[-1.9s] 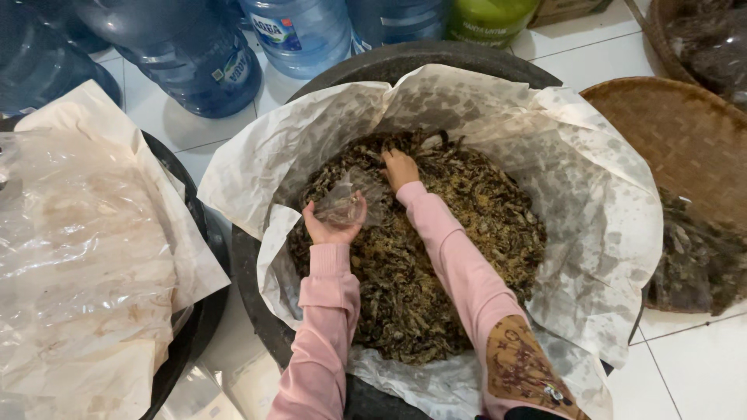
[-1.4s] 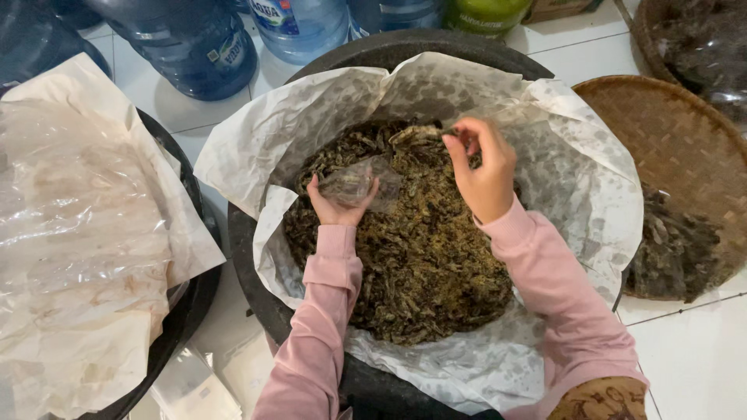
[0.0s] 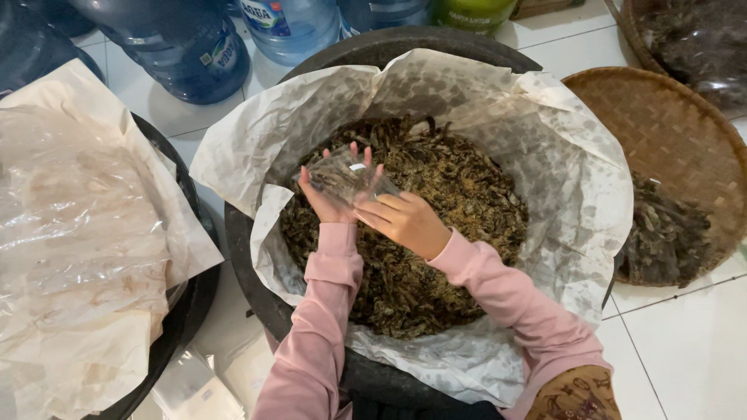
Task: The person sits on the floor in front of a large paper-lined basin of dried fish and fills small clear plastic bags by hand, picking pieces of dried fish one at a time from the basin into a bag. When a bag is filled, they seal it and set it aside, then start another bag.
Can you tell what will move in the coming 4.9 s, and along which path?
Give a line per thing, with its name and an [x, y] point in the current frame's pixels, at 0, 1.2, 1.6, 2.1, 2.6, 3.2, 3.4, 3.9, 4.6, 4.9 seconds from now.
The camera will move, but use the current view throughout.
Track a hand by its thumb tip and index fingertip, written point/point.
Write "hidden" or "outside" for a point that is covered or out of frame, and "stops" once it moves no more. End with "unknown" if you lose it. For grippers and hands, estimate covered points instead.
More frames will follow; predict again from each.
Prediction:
small clear plastic bag of dried fish: [347, 182] [347, 185] [345, 184] [340, 181] [333, 180] [331, 179] [330, 179] [331, 175] [325, 177] [325, 173]
small dried fish piece: hidden hidden [403, 107] [352, 185] hidden hidden hidden hidden hidden hidden
left hand: [303, 168]/[327, 152] [296, 167]/[324, 146] [297, 170]/[322, 153] [292, 173]/[316, 155] [288, 175]/[311, 153] [287, 170]/[310, 149] [287, 167]/[310, 148] [284, 166]/[309, 136] [280, 167]/[299, 136] [278, 167]/[301, 138]
right hand: [379, 219]/[362, 211] [418, 144]/[421, 141] [405, 110]/[408, 106] [378, 206]/[360, 184] [345, 204]/[343, 187] [355, 198]/[357, 183] [351, 195]/[347, 179] [359, 196]/[350, 176] [349, 211]/[336, 193] [352, 208]/[335, 194]

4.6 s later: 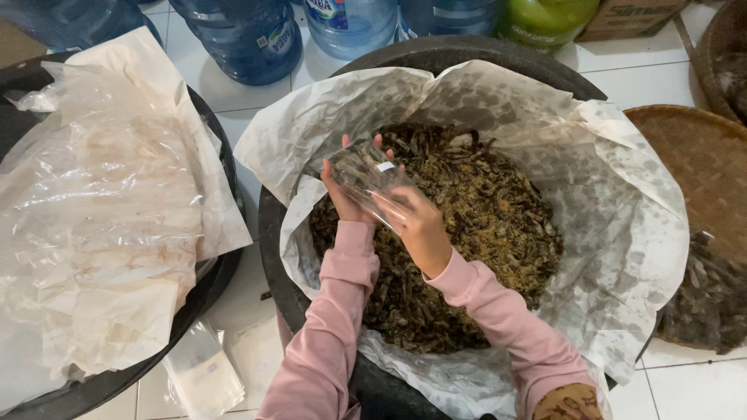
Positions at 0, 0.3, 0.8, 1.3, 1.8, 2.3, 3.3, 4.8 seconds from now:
small clear plastic bag of dried fish: [368, 178] [368, 175] [375, 177] [383, 174] [376, 182] [381, 192] [382, 191] [428, 217]
left hand: [324, 161]/[346, 133] [323, 161]/[348, 135] [336, 160]/[355, 132] [349, 161]/[367, 131] [334, 162]/[367, 143] [338, 170]/[397, 157] [339, 170]/[397, 160] [399, 192]/[431, 196]
right hand: [386, 217]/[377, 197] [391, 215]/[377, 199] [384, 208]/[387, 187] [379, 208]/[379, 192] [409, 236]/[392, 226] [531, 182]/[520, 178] [500, 178]/[491, 170] [460, 235]/[456, 214]

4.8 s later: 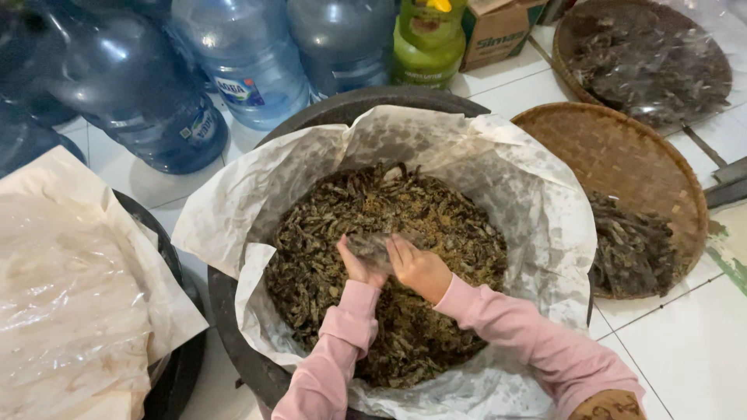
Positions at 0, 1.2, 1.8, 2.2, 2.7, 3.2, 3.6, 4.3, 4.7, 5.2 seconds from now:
small clear plastic bag of dried fish: [373, 250] [410, 271] [399, 264] [380, 253] [366, 243] [361, 232] [366, 237] [371, 243] stops
left hand: [343, 234]/[372, 230] [381, 245]/[417, 251] [373, 242]/[407, 244] [351, 237]/[383, 233] [341, 229]/[376, 222] [341, 224]/[360, 207] [339, 226]/[371, 210] [336, 223]/[357, 211] [338, 223]/[358, 211] [339, 224]/[364, 209]
right hand: [404, 257]/[395, 239] [471, 186]/[464, 179] [455, 187]/[451, 182] [425, 183]/[422, 173] [395, 263]/[385, 250] [392, 249]/[379, 234] [398, 262]/[383, 255] [439, 248]/[436, 244] [430, 239]/[413, 220] [426, 245]/[407, 233]

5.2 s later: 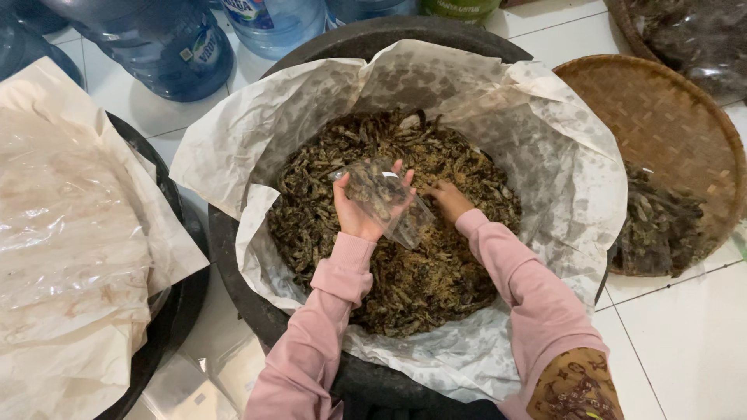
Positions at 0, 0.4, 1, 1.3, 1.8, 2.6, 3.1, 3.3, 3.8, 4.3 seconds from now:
small clear plastic bag of dried fish: [382, 198] [381, 198] [378, 195] [367, 190] [382, 189] [384, 195] [381, 194] stops
small dried fish piece: hidden hidden [435, 174] [402, 222] hidden hidden hidden hidden hidden hidden
left hand: [348, 173]/[377, 159] [348, 172]/[376, 160] [342, 172]/[377, 159] [332, 176]/[367, 159] [361, 181]/[385, 159] [351, 184]/[369, 172] [347, 183]/[364, 171] stops
right hand: [437, 202]/[419, 188] [425, 214]/[423, 192] [435, 177]/[432, 167] [426, 217]/[411, 207] [414, 203]/[406, 188] [501, 192]/[491, 188] [490, 205]/[481, 204] [486, 203]/[483, 206] [488, 222]/[485, 218] [491, 213]/[490, 209]

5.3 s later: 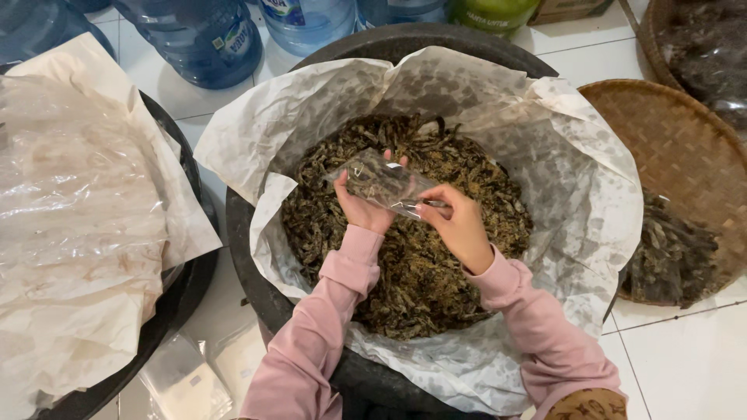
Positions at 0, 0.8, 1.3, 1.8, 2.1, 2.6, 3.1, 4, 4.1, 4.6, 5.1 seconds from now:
small clear plastic bag of dried fish: [383, 183] [392, 189] [374, 184] [373, 181] [371, 178] [372, 180] [366, 183] [355, 172] [353, 171] [358, 168] [353, 171]
small dried fish piece: hidden hidden hidden hidden hidden [438, 120] [410, 224] [388, 176] [383, 179] [386, 175] [387, 183]
left hand: [345, 170]/[376, 153] [359, 174]/[395, 152] [337, 169]/[365, 150] [331, 166]/[367, 145] [317, 163]/[368, 134] [318, 164]/[365, 136] [305, 176]/[354, 143] [308, 163]/[345, 133] [307, 163]/[344, 132] [314, 160]/[353, 129] [312, 158]/[344, 126]
right hand: [419, 209]/[420, 198] [401, 228]/[385, 210] [439, 207]/[423, 203] [467, 146]/[468, 144] [454, 139]/[454, 137] [438, 126]/[444, 122] [425, 234]/[431, 230] [398, 185]/[402, 173] [398, 193]/[399, 180] [407, 183]/[408, 172] [403, 188]/[399, 175]

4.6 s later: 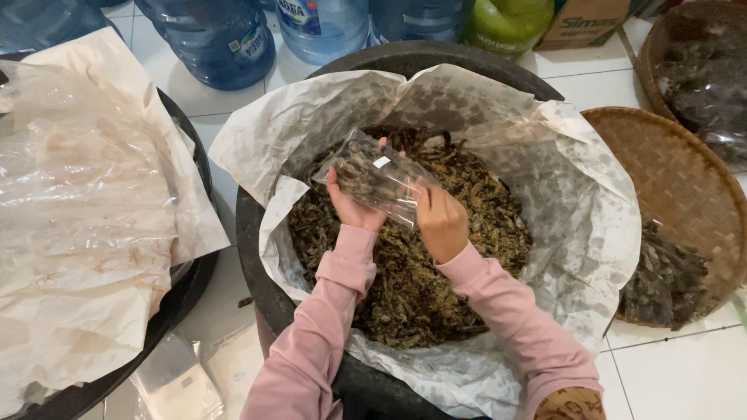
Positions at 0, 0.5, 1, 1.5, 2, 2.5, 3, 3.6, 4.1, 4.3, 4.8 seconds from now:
small dried fish piece: hidden hidden hidden hidden hidden hidden hidden [452, 187] [405, 200] [395, 193] hidden
left hand: [330, 166]/[369, 138] [329, 163]/[362, 135] [335, 165]/[366, 138] [342, 166]/[372, 136] [345, 166]/[378, 140] [327, 163]/[349, 141] [328, 159]/[367, 134] [325, 161]/[364, 135] [342, 164]/[379, 140] [347, 166]/[379, 144] [365, 167]/[381, 162]
right hand: [421, 194]/[423, 182] [418, 198]/[416, 185] [414, 192]/[416, 179] [409, 196]/[403, 167] [416, 196]/[401, 168] [453, 174]/[444, 165] [422, 187]/[420, 170] [458, 191]/[461, 183] [421, 214]/[419, 199] [408, 211]/[408, 196] [397, 218]/[399, 208]

